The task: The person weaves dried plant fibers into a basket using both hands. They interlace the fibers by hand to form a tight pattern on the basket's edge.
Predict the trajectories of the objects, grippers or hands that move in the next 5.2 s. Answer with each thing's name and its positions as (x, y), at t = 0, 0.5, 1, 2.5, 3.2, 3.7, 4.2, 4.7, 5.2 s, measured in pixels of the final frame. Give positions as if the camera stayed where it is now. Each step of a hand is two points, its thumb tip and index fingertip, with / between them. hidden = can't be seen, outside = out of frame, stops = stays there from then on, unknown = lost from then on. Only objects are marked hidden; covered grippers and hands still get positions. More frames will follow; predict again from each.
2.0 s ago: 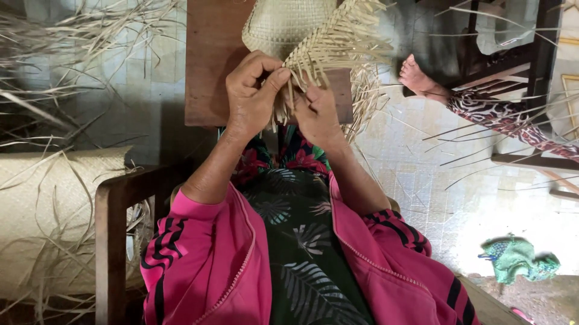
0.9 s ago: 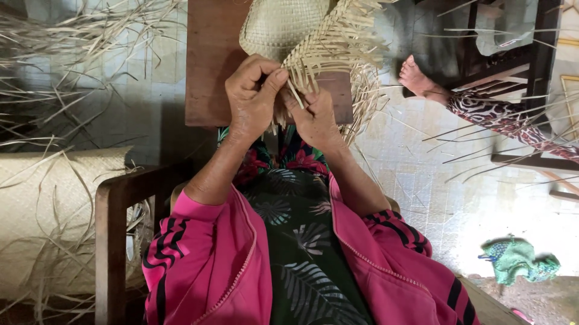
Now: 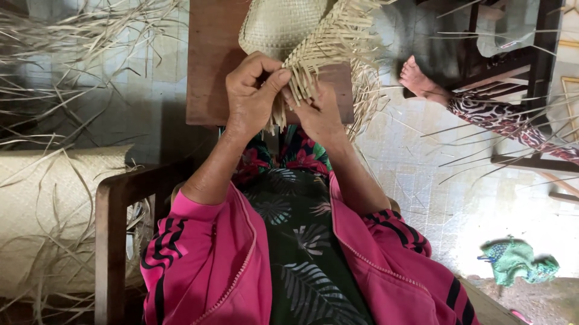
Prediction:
woven straw basket: (306, 38) (308, 38) (303, 39) (301, 38) (302, 38) (301, 39) (299, 37) (320, 34) (316, 32)
left hand: (287, 73)/(283, 72) (289, 66)/(284, 72) (288, 76)/(287, 75) (283, 70)/(280, 80) (270, 75)/(279, 70) (281, 72)/(279, 78) (284, 75)/(285, 72) (293, 72)/(290, 70) (290, 61)/(288, 68)
right hand: (281, 88)/(283, 93) (283, 97)/(283, 105) (290, 92)/(289, 78) (287, 90)/(285, 96) (283, 89)/(284, 86) (282, 96)/(280, 104) (288, 90)/(284, 81) (296, 86)/(295, 76) (290, 87)/(282, 93)

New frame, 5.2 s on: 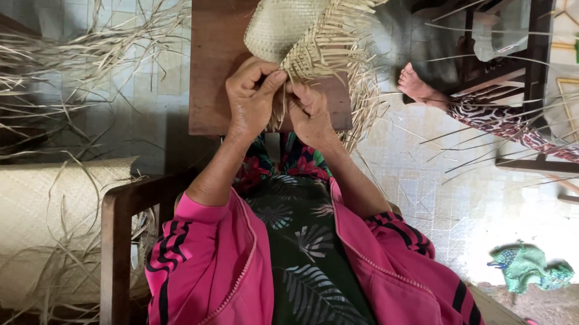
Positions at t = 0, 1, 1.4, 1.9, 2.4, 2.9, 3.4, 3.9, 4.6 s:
woven straw basket: (308, 42) (304, 43) (304, 43) (302, 43) (299, 42) (302, 41) (299, 42) (300, 40) (293, 41)
left hand: (283, 71)/(283, 77) (285, 78)/(281, 83) (281, 72)/(281, 82) (286, 84)/(281, 74) (284, 77)/(285, 79) (280, 71)/(278, 75) (270, 74)/(273, 77) (278, 72)/(276, 72) (274, 77)/(271, 74)
right hand: (285, 96)/(278, 101) (282, 95)/(280, 98) (278, 98)/(272, 102) (289, 90)/(287, 88) (282, 97)/(278, 91) (277, 98)/(272, 92) (276, 94)/(277, 97) (267, 100)/(265, 103) (271, 98)/(275, 97)

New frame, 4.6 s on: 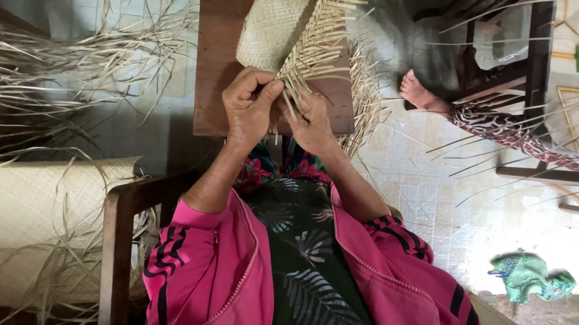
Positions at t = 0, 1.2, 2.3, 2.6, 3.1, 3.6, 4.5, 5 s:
left hand: (279, 80)/(276, 77) (277, 83)/(276, 77) (276, 79)/(275, 85) (279, 82)/(279, 87) (278, 76)/(278, 82) (272, 82)/(274, 89) (276, 89)/(273, 84) (276, 83)/(272, 85)
right hand: (276, 101)/(279, 100) (280, 101)/(284, 101) (279, 100)/(278, 88) (279, 101)/(271, 100) (281, 109)/(279, 101) (276, 97)/(276, 101) (285, 100)/(279, 90) (276, 104)/(271, 95)

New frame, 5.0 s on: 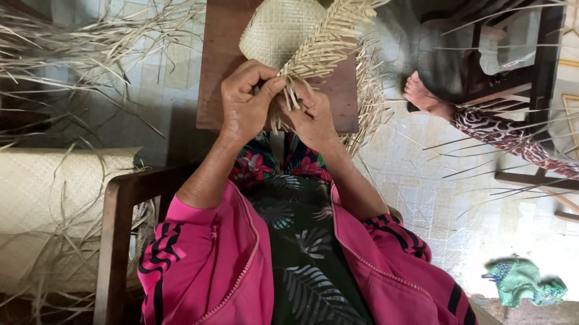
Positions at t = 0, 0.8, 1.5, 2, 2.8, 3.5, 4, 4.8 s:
woven straw basket: (304, 43) (298, 42) (299, 41) (327, 41) (331, 47) (325, 48) (322, 42) (323, 49)
left hand: (284, 78)/(280, 79) (279, 80)/(274, 84) (277, 73)/(276, 81) (294, 77)/(293, 79) (304, 83)/(303, 86) (298, 77)/(296, 84) (294, 71)/(297, 74) (298, 82)/(292, 87)
right hand: (283, 99)/(278, 90) (284, 96)/(279, 100) (276, 97)/(276, 107) (295, 99)/(295, 108) (301, 99)/(298, 102) (294, 104)/(295, 113) (307, 110)/(303, 94) (292, 97)/(299, 112)

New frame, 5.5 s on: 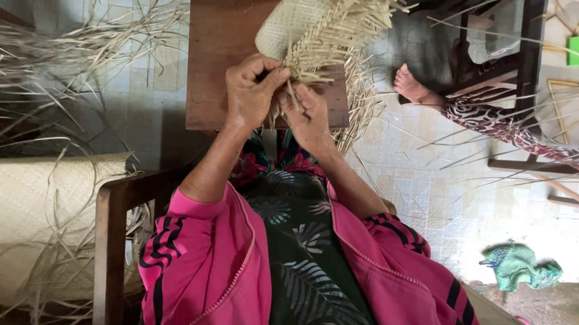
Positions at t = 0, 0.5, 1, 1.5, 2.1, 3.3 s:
woven straw basket: (314, 39) (304, 38) (306, 38) (303, 37) (301, 40) (295, 36)
left hand: (287, 68)/(284, 73) (271, 60)/(255, 84) (284, 72)/(281, 78) (279, 68)/(279, 76) (275, 74)/(276, 78) (275, 69)/(271, 68)
right hand: (280, 95)/(278, 100) (285, 89)/(285, 89) (282, 90)/(278, 92) (281, 93)/(276, 101) (280, 90)/(282, 95) (291, 83)/(282, 80)

